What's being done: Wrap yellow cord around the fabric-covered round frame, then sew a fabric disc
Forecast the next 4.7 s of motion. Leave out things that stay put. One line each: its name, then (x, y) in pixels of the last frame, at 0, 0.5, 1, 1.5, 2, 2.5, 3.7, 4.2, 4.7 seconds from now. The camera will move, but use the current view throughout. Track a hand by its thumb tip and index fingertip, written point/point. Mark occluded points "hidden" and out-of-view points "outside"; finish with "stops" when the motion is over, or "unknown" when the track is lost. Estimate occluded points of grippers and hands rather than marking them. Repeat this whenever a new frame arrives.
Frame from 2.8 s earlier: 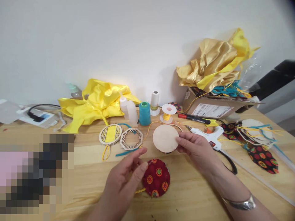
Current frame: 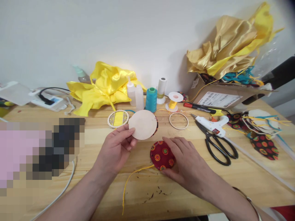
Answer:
pale wooden disc with black patterned fabric on one side: (143, 125) (143, 125) (161, 149) (145, 158) (148, 151) (138, 154) stops
red patterned fabric disc with yellow cord: (163, 155) (162, 147) stops
teal thread cone: (151, 100) (151, 100) (151, 100) (151, 100) (151, 100) (151, 100) (151, 100) (149, 100) (156, 116)
left hand: (136, 129)/(134, 129) (136, 130)/(135, 129) (153, 146)/(155, 144) (149, 154)/(154, 139) (151, 152)/(155, 147) (147, 154)/(151, 138) (143, 150)/(151, 135) (147, 150)/(152, 135) (173, 156)/(159, 110)
right hand: (165, 169)/(162, 140) (173, 154)/(165, 128) (169, 144)/(171, 150) (153, 158)/(150, 163) (197, 147)/(199, 157) (215, 125)/(209, 117) (172, 100)/(178, 117) (148, 96)/(150, 91) (179, 74)/(177, 94)

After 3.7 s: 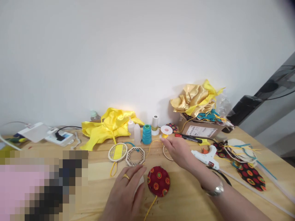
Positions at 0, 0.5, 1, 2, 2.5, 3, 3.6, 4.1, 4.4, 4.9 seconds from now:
teal thread cone: (147, 134) (146, 135) (148, 156) (151, 138) stops
sewing needle with fine thread: hidden hidden hidden (130, 164) (133, 163) (137, 163) (141, 155) (137, 140) (151, 131) (156, 136)
left hand: (140, 184)/(147, 168) (144, 183)/(148, 167) (161, 185)/(152, 148) (130, 162)/(134, 164) (134, 162)/(137, 164) (138, 161)/(142, 163) (142, 155)/(146, 155) (141, 140)/(142, 137) (151, 130)/(156, 133) (156, 134)/(159, 137)
right hand: (162, 137)/(168, 150) (145, 132)/(147, 128) (156, 136)/(159, 142) (155, 134)/(156, 133) (162, 151)/(157, 151) (153, 138)/(150, 146) (174, 88)/(160, 98) (206, 72)/(179, 84) (220, 58)/(178, 79) (199, 86)/(194, 88)

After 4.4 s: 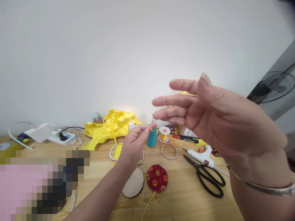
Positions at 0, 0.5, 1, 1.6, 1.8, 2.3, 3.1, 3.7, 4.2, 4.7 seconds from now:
sewing needle with fine thread: (150, 127) (154, 134) (152, 133) (142, 134) (145, 135) (155, 139) hidden hidden hidden hidden
left hand: (151, 128)/(155, 131) (155, 132)/(158, 136) (151, 133)/(154, 136) (142, 134)/(144, 138) (142, 137)/(142, 130) (153, 141)/(160, 139) (117, 145)/(116, 150) (133, 156)/(134, 158) (125, 157)/(124, 162) (122, 153)/(122, 156)
right hand: (197, 72)/(170, 85) (191, 90)/(187, 92) (180, 107)/(179, 104) (181, 115)/(180, 118) (175, 121)/(172, 125) (165, 135)/(160, 141) (146, 147)/(140, 151) (192, 165)/(191, 173) (162, 110)/(149, 121) (217, 72)/(184, 96)

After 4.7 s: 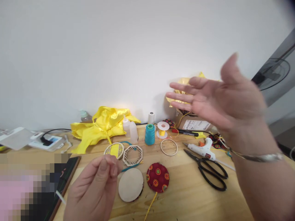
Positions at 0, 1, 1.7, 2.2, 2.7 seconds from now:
sewing needle with fine thread: hidden hidden (162, 172) (205, 142) (166, 175)
right hand: (238, 45)/(188, 83) (147, 135)/(151, 130) (163, 165)/(166, 171) (209, 142)/(210, 144) (168, 171)/(170, 179)

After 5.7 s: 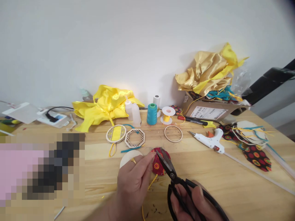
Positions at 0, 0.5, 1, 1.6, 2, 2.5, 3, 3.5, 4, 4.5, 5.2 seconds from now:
large black scissors: hidden hidden (191, 178) (212, 164) (221, 170) stops
sewing needle with fine thread: (155, 153) (156, 156) (160, 162) (150, 153) (160, 164) (183, 154) (181, 149) (166, 192) hidden hidden hidden
left hand: (151, 164)/(157, 155) (153, 162)/(159, 157) (157, 168)/(162, 162) (148, 155)/(152, 153) (158, 166)/(165, 167) (156, 164)/(163, 165) (162, 179)/(165, 194) (167, 176)/(171, 185) (154, 162)/(158, 167) (154, 160)/(156, 162) (155, 162)/(156, 165)

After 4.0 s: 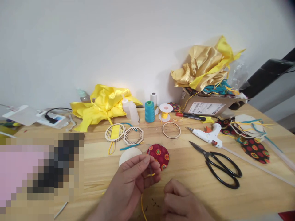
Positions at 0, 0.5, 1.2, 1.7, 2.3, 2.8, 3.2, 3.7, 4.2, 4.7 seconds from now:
sewing needle with fine thread: hidden hidden hidden hidden (150, 161) (156, 150) (163, 140) (148, 159) (150, 156) (157, 147)
left hand: (151, 158)/(154, 162) (150, 155)/(152, 157) (151, 158)/(153, 160) (151, 158)/(153, 160) (151, 160)/(154, 165) (146, 158)/(149, 161) (143, 156)/(147, 158) (146, 159)/(150, 161) (138, 154)/(149, 162) (146, 160)/(149, 164)
right hand: (160, 215)/outside outside outside outside (156, 157)/(142, 146) (164, 142)/(161, 147) (179, 124)/(173, 125) (150, 153)/(135, 142) (157, 149)/(154, 158) (164, 137)/(165, 144)

